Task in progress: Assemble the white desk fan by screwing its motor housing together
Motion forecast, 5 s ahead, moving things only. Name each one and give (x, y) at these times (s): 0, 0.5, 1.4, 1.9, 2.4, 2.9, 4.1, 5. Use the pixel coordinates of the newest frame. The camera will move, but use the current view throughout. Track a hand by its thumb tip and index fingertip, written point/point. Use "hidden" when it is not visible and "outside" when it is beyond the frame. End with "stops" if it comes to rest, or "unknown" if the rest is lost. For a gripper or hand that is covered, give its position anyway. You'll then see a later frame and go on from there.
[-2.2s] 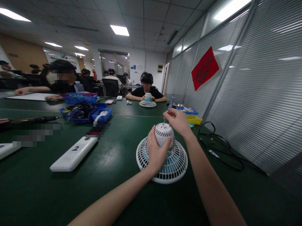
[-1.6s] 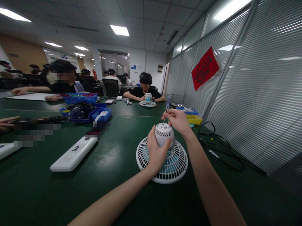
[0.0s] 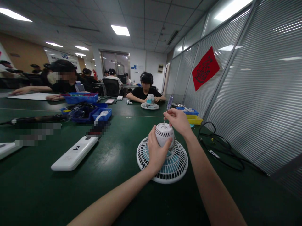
screwdriver with clear purple handle: (169, 106) (168, 106) (174, 107) (179, 106) (180, 118) (178, 118) (173, 122) (175, 122)
light blue round cap: hidden hidden hidden hidden (163, 152) (164, 148) (164, 124) (164, 125)
left hand: (168, 138)/(156, 126) (168, 138)/(156, 126) (168, 138)/(156, 126) (169, 139)/(162, 125) (169, 140)/(163, 145) (164, 146)/(158, 150) (157, 125)/(159, 122) (155, 127)/(159, 127)
right hand: (164, 113)/(165, 117) (166, 113)/(164, 116) (169, 112)/(169, 114) (172, 111)/(173, 113) (171, 117)/(171, 119) (172, 115)/(172, 119) (168, 123)/(169, 122) (170, 122)/(172, 124)

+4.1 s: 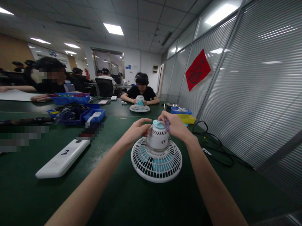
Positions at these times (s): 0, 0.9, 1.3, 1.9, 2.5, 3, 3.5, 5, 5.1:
screwdriver with clear purple handle: (167, 122) (168, 122) (170, 124) (159, 165) (161, 136) (160, 137) (159, 138) (148, 120) (148, 120)
white desk fan with blue blades: (157, 153) (157, 153) (157, 153) (154, 141) (137, 102) stops
white desk fan with blue blades: (140, 105) (140, 105) (140, 105) (140, 105) (140, 105) (140, 105) (140, 105) (131, 120) (132, 121)
left hand: (151, 126)/(154, 122) (149, 127)/(153, 127) (145, 135)/(147, 135) (133, 134)/(134, 130) (133, 141)/(131, 137) (133, 142)/(131, 140) (128, 130)/(126, 135) (127, 143)/(124, 149) (127, 142)/(124, 149)
right hand: (162, 123)/(163, 123) (164, 122)/(165, 124) (162, 122)/(167, 125) (153, 162)/(149, 163) (161, 137)/(159, 137) (160, 139)/(157, 139) (158, 137)/(158, 137) (144, 121)/(144, 124) (143, 121)/(144, 124)

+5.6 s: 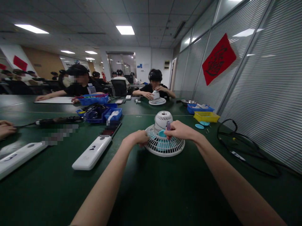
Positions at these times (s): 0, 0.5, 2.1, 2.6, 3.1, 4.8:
screwdriver with clear purple handle: (168, 127) (186, 115) hidden hidden hidden (183, 123)
white desk fan with blue blades: (164, 136) (166, 138) (170, 156) stops
left hand: (147, 139)/(146, 145) (150, 132)/(152, 134) (164, 125)/(161, 132) (168, 126)/(163, 130) (168, 125)/(163, 130) unknown
right hand: (164, 133)/(169, 140) (180, 117)/(181, 124) (176, 130)/(178, 132) (165, 127)/(171, 129) (167, 128)/(170, 130) (176, 124)/(176, 125)

